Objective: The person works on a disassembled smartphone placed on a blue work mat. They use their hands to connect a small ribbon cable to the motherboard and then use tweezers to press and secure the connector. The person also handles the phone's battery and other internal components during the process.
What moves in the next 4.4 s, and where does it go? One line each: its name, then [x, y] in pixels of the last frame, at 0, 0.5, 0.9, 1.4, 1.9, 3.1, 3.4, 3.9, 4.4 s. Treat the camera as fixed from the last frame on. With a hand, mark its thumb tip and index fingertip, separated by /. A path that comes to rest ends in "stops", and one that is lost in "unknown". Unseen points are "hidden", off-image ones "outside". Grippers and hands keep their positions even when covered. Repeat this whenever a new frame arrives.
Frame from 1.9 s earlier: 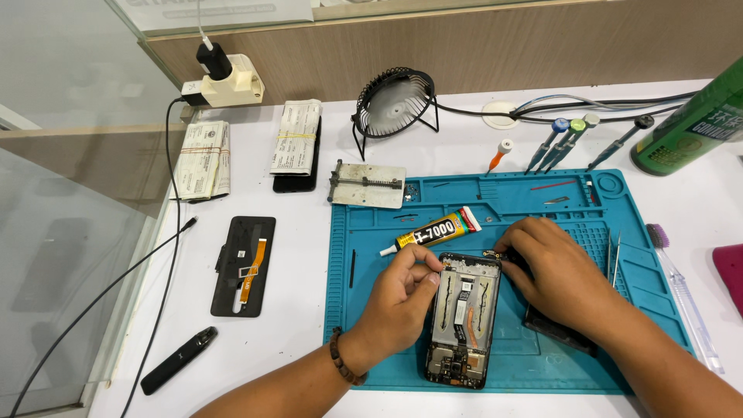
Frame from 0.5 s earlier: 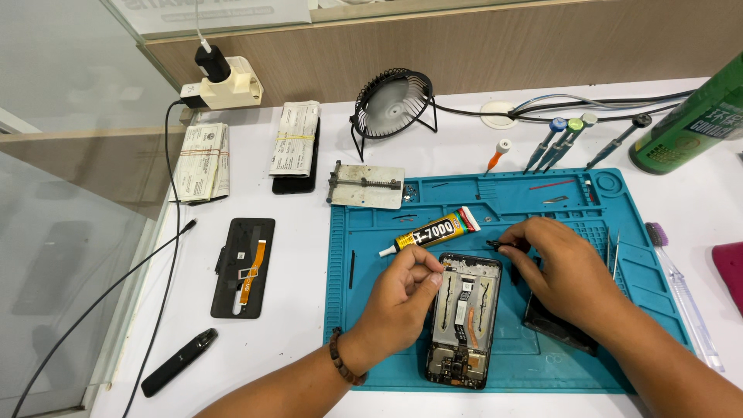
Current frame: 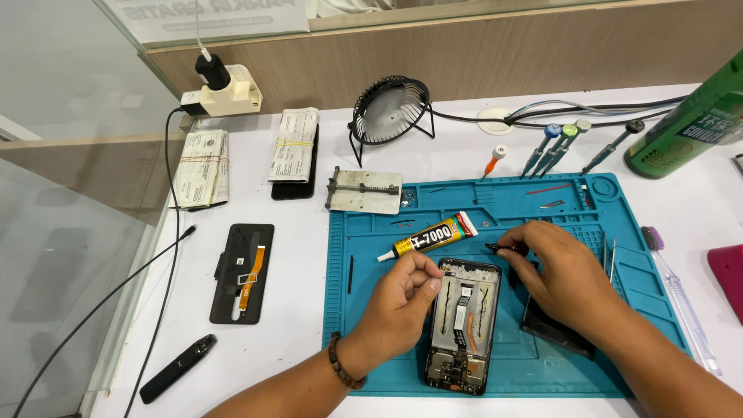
small black circuit board: [499, 247] [500, 245] [501, 245] [500, 245] [507, 246] [508, 251] [513, 249] [522, 244] [510, 238]
left hand: [438, 280]/[440, 280] [440, 280]/[441, 279] [439, 283]/[443, 274] [440, 281]/[441, 278] [440, 282]/[441, 281] [444, 284]/[453, 253] stops
right hand: [504, 257]/[505, 247] [505, 255]/[504, 243] [506, 255]/[506, 243] [506, 256]/[506, 243] [514, 253]/[515, 243] [512, 265]/[509, 243] [520, 255]/[515, 246] [525, 250]/[529, 247] [520, 249]/[516, 233]

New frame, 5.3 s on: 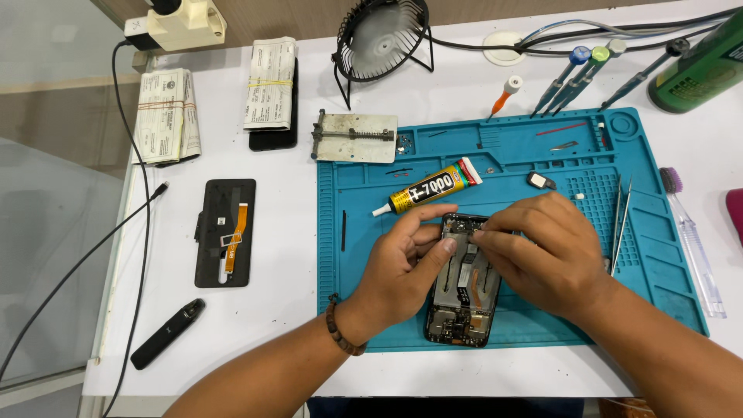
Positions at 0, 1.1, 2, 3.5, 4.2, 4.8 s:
right hand: [478, 236]/[481, 238] [474, 241]/[485, 227] [484, 235]/[485, 219] [499, 239]/[482, 229] [495, 242]/[481, 229] [487, 242]/[485, 233]

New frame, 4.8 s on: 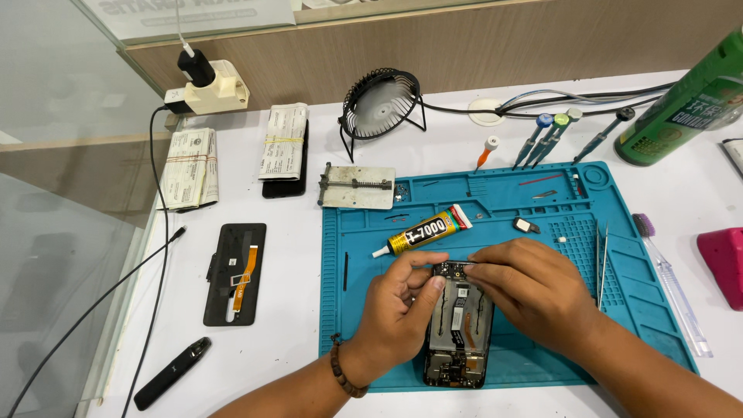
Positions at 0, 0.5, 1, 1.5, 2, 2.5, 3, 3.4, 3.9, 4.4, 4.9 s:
left hand: [441, 280]/[449, 259] [440, 279]/[449, 263] [439, 278]/[454, 267] [440, 275]/[454, 270] [440, 278]/[452, 273] [442, 281]/[454, 277] [443, 282]/[457, 278] [443, 279]/[458, 264] [436, 274]/[455, 248] [442, 268]/[458, 247] [441, 272]/[457, 261]

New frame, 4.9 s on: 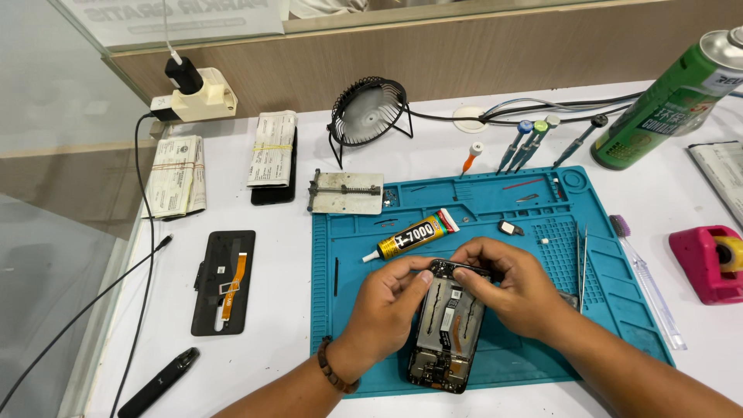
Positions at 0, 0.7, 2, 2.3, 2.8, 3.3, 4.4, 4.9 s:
right hand: [458, 272]/[452, 268] [521, 265]/[502, 284] [460, 272]/[443, 260] [460, 274]/[439, 271] [456, 283]/[442, 276] [454, 285]/[439, 278] stops

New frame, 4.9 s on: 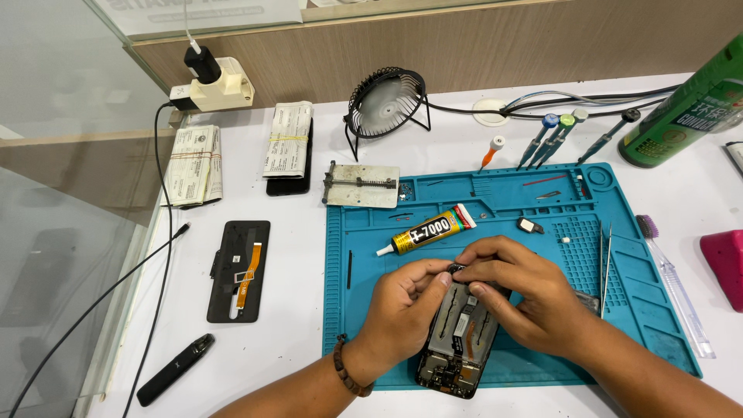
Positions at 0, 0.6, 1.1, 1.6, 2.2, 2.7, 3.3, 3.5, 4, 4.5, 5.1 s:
left hand: [448, 276]/[465, 266] [448, 277]/[461, 266] [445, 276]/[459, 265] [445, 275]/[460, 264] [443, 275]/[459, 263] [443, 277]/[458, 268] [445, 279]/[458, 273] [446, 282]/[459, 275] [448, 282]/[458, 280] [449, 287]/[459, 282] [449, 289]/[457, 286]
right hand: [476, 284]/[455, 278] [475, 285]/[457, 276] [475, 277]/[456, 271] [476, 277]/[458, 275] [474, 287]/[456, 278] [476, 291]/[459, 280] [475, 295]/[457, 279] [473, 297]/[458, 281] [474, 301]/[457, 284] stops

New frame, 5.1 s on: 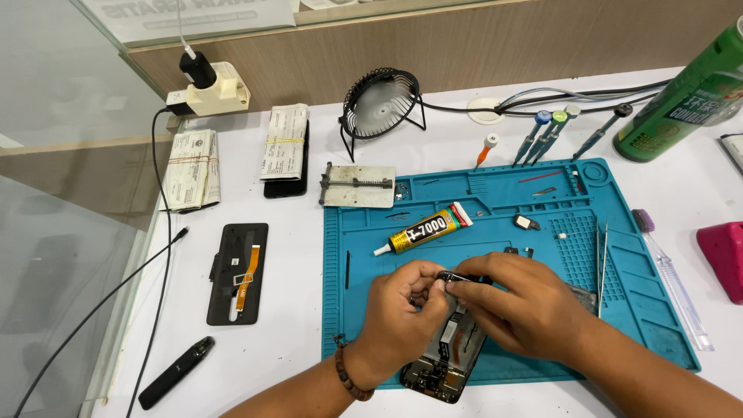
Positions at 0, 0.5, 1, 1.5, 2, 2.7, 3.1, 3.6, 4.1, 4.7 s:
disassembled smartphone chassis: [449, 336] [447, 335] [447, 326] [450, 322] [449, 331] [448, 335] [451, 325] stops
left hand: [445, 285]/[453, 282] [445, 283]/[452, 278] [443, 284]/[450, 273] [446, 278]/[454, 270] [445, 284]/[453, 279] [444, 284]/[450, 286] [443, 275]/[454, 270] [440, 274]/[454, 271] [441, 276]/[452, 262] [445, 278]/[455, 261]
right hand: [466, 301]/[451, 286] [467, 297]/[451, 285] [468, 289]/[459, 272] [468, 286]/[461, 268] [464, 292]/[457, 273] [463, 294]/[454, 275] [465, 283]/[456, 267] [467, 284]/[458, 268] [468, 275]/[457, 260] [466, 282]/[453, 276]

